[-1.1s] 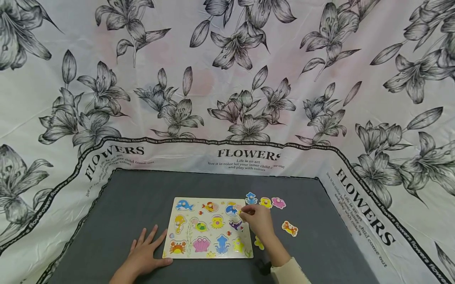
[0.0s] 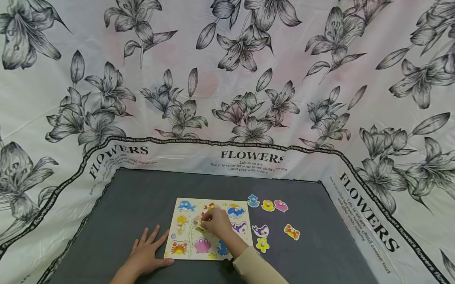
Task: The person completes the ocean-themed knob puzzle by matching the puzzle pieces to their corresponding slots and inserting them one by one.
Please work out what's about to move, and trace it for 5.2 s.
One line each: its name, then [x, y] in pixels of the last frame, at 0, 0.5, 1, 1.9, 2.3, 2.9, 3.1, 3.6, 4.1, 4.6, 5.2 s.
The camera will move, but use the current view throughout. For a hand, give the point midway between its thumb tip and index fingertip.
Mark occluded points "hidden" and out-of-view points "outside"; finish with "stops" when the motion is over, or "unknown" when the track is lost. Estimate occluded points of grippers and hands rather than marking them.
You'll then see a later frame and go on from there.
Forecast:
yellow shell puzzle piece: [268, 205] [268, 205] [268, 205] [268, 205] [267, 205] [266, 206] [266, 205] [263, 203] [247, 205] [230, 211] [219, 223]
right hand: [205, 221] [202, 225] [203, 222] [238, 204] [259, 198] [271, 203] [271, 203] [266, 200] [250, 202] [233, 208] [222, 218]

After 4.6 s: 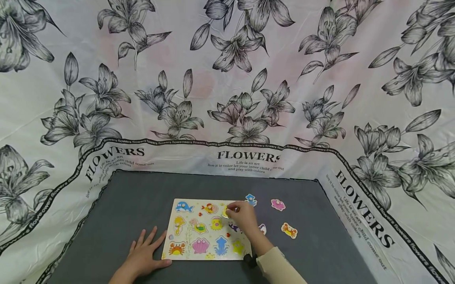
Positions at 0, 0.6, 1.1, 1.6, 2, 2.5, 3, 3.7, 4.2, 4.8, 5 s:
yellow shell puzzle piece: [227, 211] [216, 223] stops
purple whale puzzle piece: [262, 229] [262, 229] [262, 229] [262, 229] [262, 229] [262, 229] [256, 231] [237, 227] stops
right hand: [230, 208] [220, 218] [217, 221] [220, 215] [236, 206] [257, 219] [261, 229] [244, 227] [238, 228] [265, 216] [277, 219]

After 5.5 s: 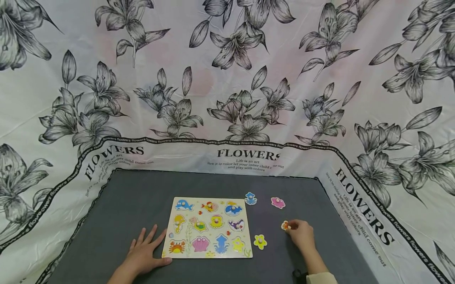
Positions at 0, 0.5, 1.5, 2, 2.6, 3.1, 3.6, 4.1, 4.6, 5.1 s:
orange crab puzzle piece: [287, 227] [270, 221] [191, 231] [174, 246] stops
pink octopus puzzle piece: [278, 203] [278, 203] [278, 203] [278, 203] [278, 203] [278, 203] [278, 203] [278, 203] [276, 202] [262, 203]
right hand: [291, 226] [273, 219] [196, 230] [179, 244] [179, 245] [202, 217] [251, 191] [276, 195] [280, 199] [266, 199]

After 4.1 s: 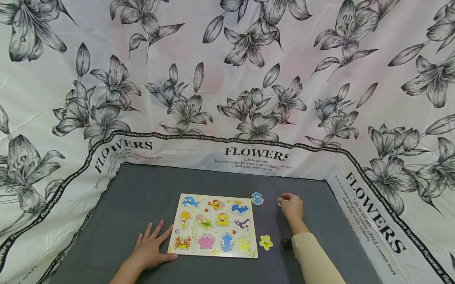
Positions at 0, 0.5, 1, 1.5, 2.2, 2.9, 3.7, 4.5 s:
pink octopus puzzle piece: [282, 204] [283, 203] [269, 203] [238, 211] [206, 240] stops
right hand: [283, 196] [287, 200] [273, 200] [241, 209] [207, 237] [208, 238] [258, 195] [258, 196]

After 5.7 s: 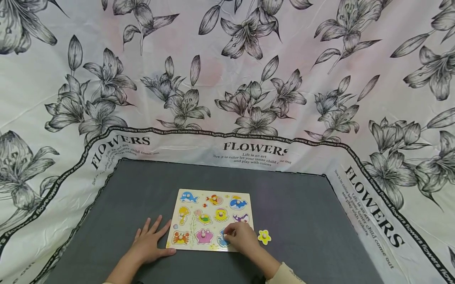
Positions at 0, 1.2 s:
yellow starfish puzzle piece: [264, 237] [249, 236]
right hand: [227, 234] [254, 235]

